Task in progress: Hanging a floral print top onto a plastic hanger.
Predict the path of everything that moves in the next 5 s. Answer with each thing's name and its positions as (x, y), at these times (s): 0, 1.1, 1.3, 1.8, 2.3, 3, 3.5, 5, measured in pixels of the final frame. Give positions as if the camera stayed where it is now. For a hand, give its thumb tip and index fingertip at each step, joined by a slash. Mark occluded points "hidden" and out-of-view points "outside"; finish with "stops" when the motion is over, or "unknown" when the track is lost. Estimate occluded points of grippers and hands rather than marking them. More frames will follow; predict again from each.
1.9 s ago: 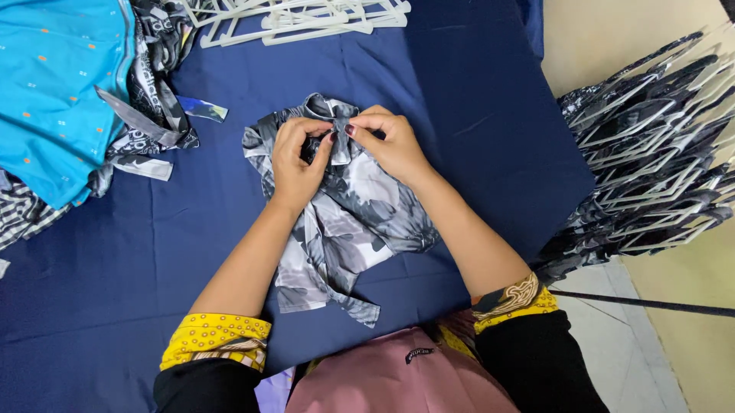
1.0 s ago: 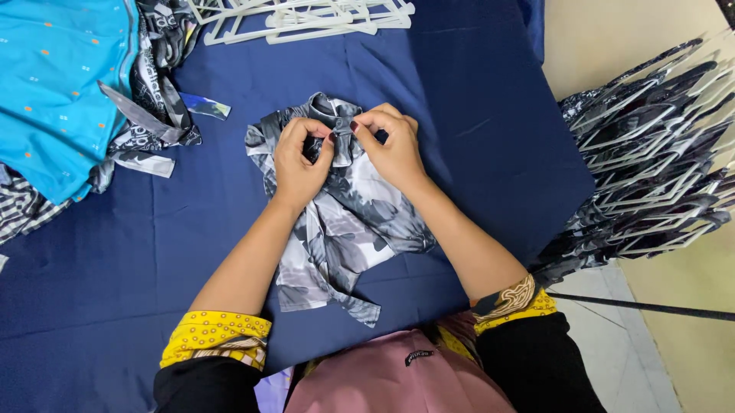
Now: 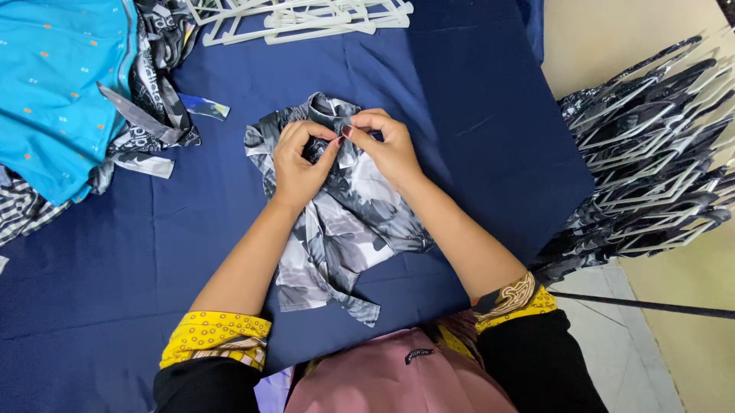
left hand: (338, 137)/(332, 137) (331, 132)/(330, 125) (335, 133)/(333, 130) (335, 136)/(327, 132) (334, 134)/(330, 123) (314, 119)/(310, 116) (311, 119)/(311, 113) (331, 130)/(333, 116)
right hand: (347, 133)/(349, 127) (345, 132)/(345, 122) (345, 132)/(344, 122) (343, 136)/(344, 126) (346, 129)/(351, 114) (339, 142)/(332, 137) (339, 153)/(337, 152) (349, 134)/(346, 124)

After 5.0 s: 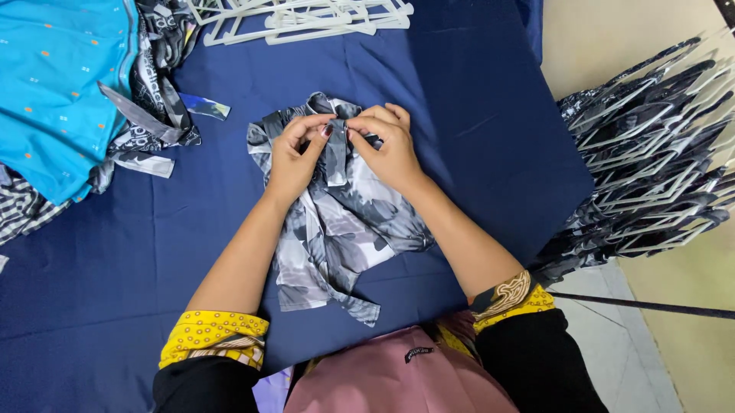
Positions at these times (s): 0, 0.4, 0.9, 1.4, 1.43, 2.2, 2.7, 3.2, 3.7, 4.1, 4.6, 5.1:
left hand: (331, 130)/(332, 116) (335, 140)/(329, 126) (327, 136)/(338, 133) (344, 155)/(347, 144) (345, 156)/(348, 146) (346, 154)/(351, 146) (345, 162)/(351, 154) (344, 167)/(347, 154) (345, 166)/(348, 155) (296, 123)/(320, 111) (276, 114)/(304, 106) (272, 180)/(289, 160)
right hand: (348, 134)/(346, 124) (351, 125)/(344, 119) (364, 116)/(358, 108) (373, 112)/(373, 91) (370, 112)/(373, 88) (368, 114)/(375, 115) (386, 103)/(377, 97) (444, 78)/(406, 62) (447, 79)/(411, 71) (373, 111)/(401, 73) (331, 164)/(324, 149) (337, 164)/(329, 149)

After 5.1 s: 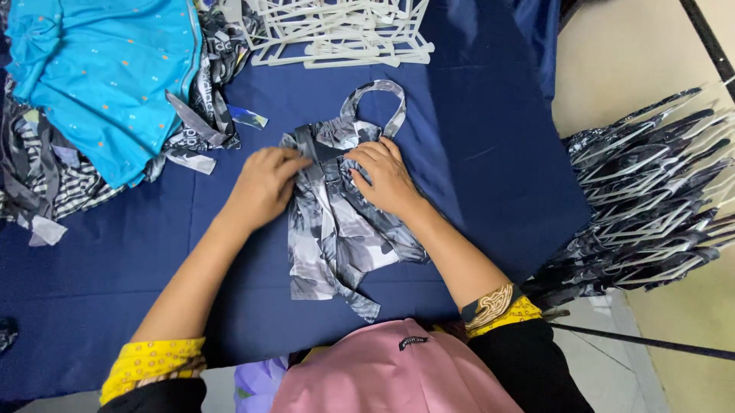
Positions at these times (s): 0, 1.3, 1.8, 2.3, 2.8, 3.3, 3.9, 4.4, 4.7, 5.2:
left hand: (291, 181)/(307, 163) (310, 132)/(319, 123) (301, 130)/(308, 121) (323, 191)/(333, 160) (330, 148)/(330, 143) (330, 147)/(331, 146) (333, 149)/(332, 148) (335, 150)/(333, 150) (330, 147)/(332, 146) (331, 149)/(331, 141)
right hand: (351, 170)/(345, 156) (338, 152)/(332, 149) (342, 210)/(334, 202) (350, 123)/(347, 110) (348, 129)/(346, 123) (344, 133)/(345, 127) (346, 137)/(346, 134) (346, 142)/(344, 141) (347, 141)/(343, 135) (344, 141)/(347, 136)

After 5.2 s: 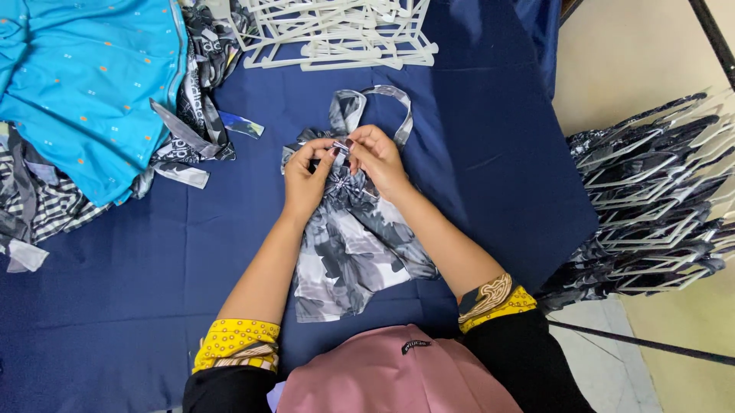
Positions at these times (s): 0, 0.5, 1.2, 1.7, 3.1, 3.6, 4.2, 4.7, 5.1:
left hand: (335, 153)/(334, 144) (336, 154)/(335, 149) (335, 157)/(337, 147) (334, 157)/(335, 146) (320, 151)/(319, 134) (323, 153)/(324, 134) (324, 153)/(325, 139) (334, 153)/(333, 143) (338, 155)/(334, 142)
right hand: (349, 144)/(352, 139) (347, 149)/(342, 144) (348, 150)/(346, 148) (346, 156)/(344, 152) (349, 165)/(340, 139) (339, 161)/(336, 139) (344, 160)/(342, 156) (351, 141)/(353, 130) (352, 143)/(354, 137)

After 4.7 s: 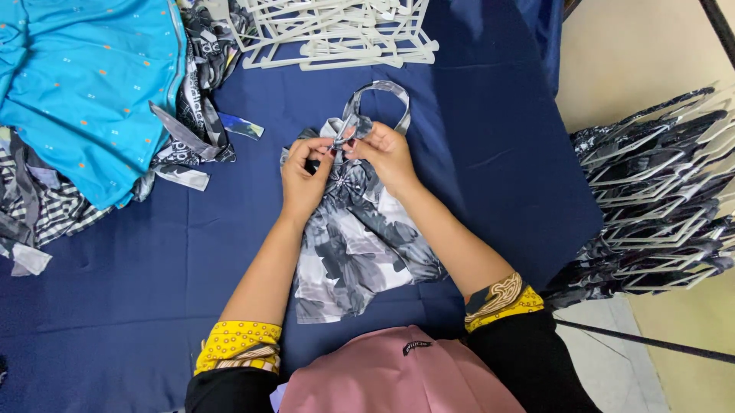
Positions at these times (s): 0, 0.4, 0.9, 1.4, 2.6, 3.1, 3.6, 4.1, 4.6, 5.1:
left hand: (333, 153)/(331, 143) (337, 155)/(333, 142) (339, 155)/(337, 149) (333, 156)/(330, 140) (335, 157)/(328, 138) (331, 154)/(324, 133) (332, 157)/(321, 130) (327, 154)/(315, 126) (319, 152)/(312, 127) (339, 156)/(334, 140)
right hand: (349, 141)/(352, 130) (351, 142)/(352, 136) (352, 143)/(357, 137) (354, 142)/(359, 135) (350, 152)/(353, 142) (337, 154)/(337, 147) (342, 156)/(342, 157) (334, 194)/(337, 188) (336, 221)/(339, 214) (391, 126)/(407, 122)

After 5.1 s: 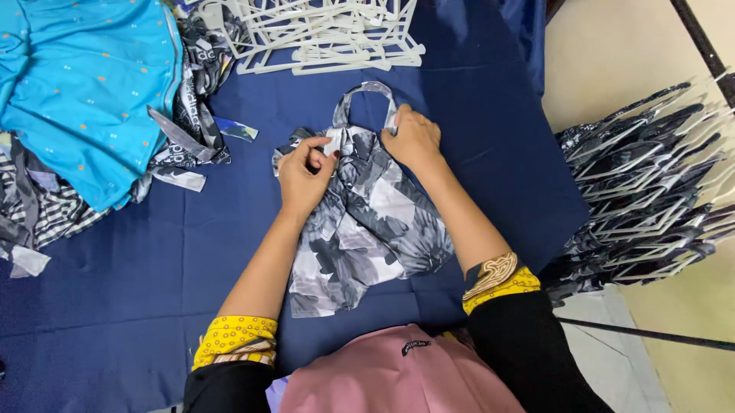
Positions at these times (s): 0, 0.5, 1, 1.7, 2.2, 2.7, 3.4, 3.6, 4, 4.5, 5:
gray floral print top: (359, 220) (356, 216) (357, 219) (360, 208) (358, 209) (359, 205) (361, 213) (359, 207) (357, 207) (371, 214) (372, 214)
left hand: (333, 158)/(328, 142) (332, 158)/(326, 128) (221, 65)/(234, 22) (214, 60)/(220, 17) (217, 60)/(218, 16) (290, 157)/(295, 135) (295, 145)/(286, 135) (282, 135)/(279, 132) (295, 145)/(281, 130) (308, 161)/(298, 151) (310, 153)/(303, 142)
right hand: (384, 129)/(399, 126) (400, 91)/(404, 82) (447, 49)/(431, 17) (460, 31)/(442, 1) (450, 34)/(433, 3) (398, 131)/(397, 119) (378, 133)/(383, 123) (388, 119)/(390, 116) (375, 134)/(388, 124) (387, 124)/(389, 119) (389, 134)/(393, 126)

